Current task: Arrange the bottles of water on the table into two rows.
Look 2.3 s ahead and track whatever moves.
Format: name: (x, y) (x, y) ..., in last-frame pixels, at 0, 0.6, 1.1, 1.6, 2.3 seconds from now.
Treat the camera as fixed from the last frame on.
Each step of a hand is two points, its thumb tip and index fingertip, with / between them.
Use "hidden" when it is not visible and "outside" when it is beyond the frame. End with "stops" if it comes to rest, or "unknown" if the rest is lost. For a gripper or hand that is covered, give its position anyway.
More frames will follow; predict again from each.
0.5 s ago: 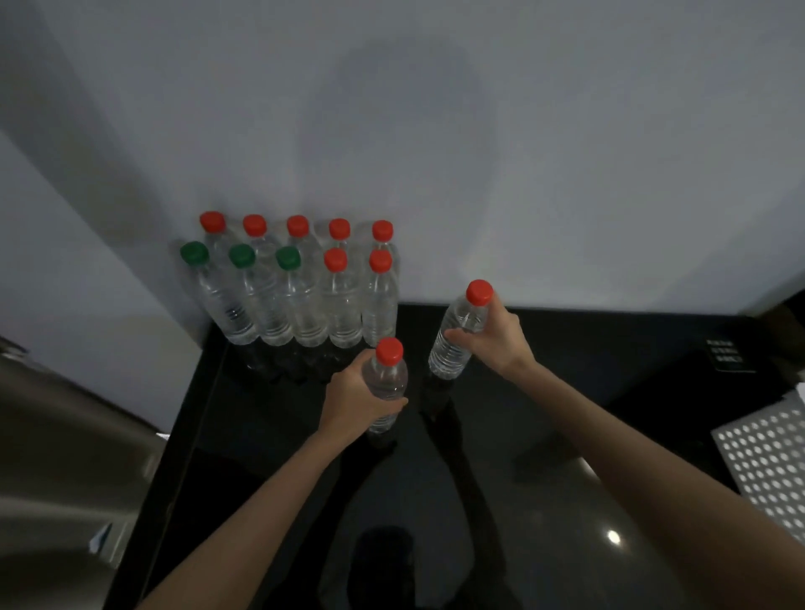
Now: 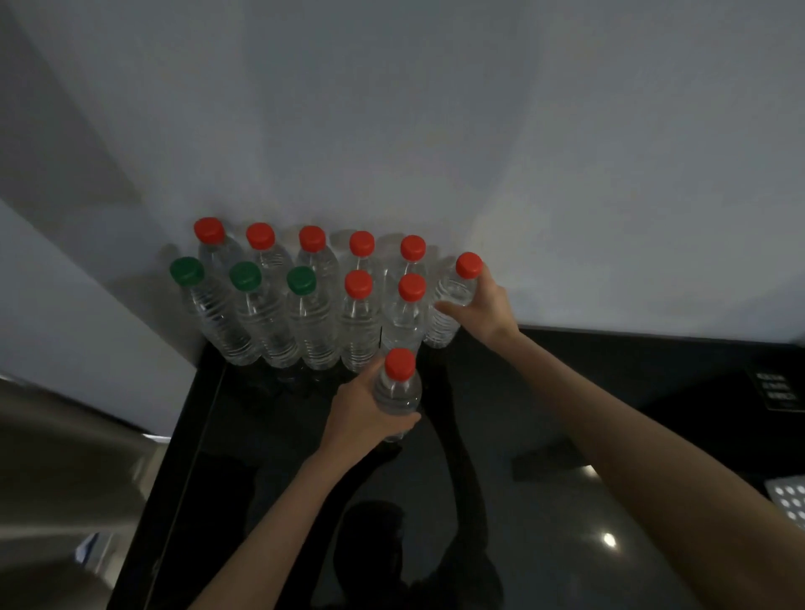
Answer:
clear water bottle with red cap: (452, 303) (449, 292) (450, 281) stops
clear water bottle with red cap: (398, 394) (396, 394) (393, 405) (447, 369) (449, 326)
left hand: (420, 421)/(407, 374) (417, 423)/(403, 371) (377, 428)/(376, 416) (423, 400)/(426, 395) (428, 373)/(443, 369)
right hand: (438, 302)/(457, 269) (442, 290)/(473, 262) (380, 386)/(380, 358) (446, 347)/(450, 331) (446, 303)/(457, 284)

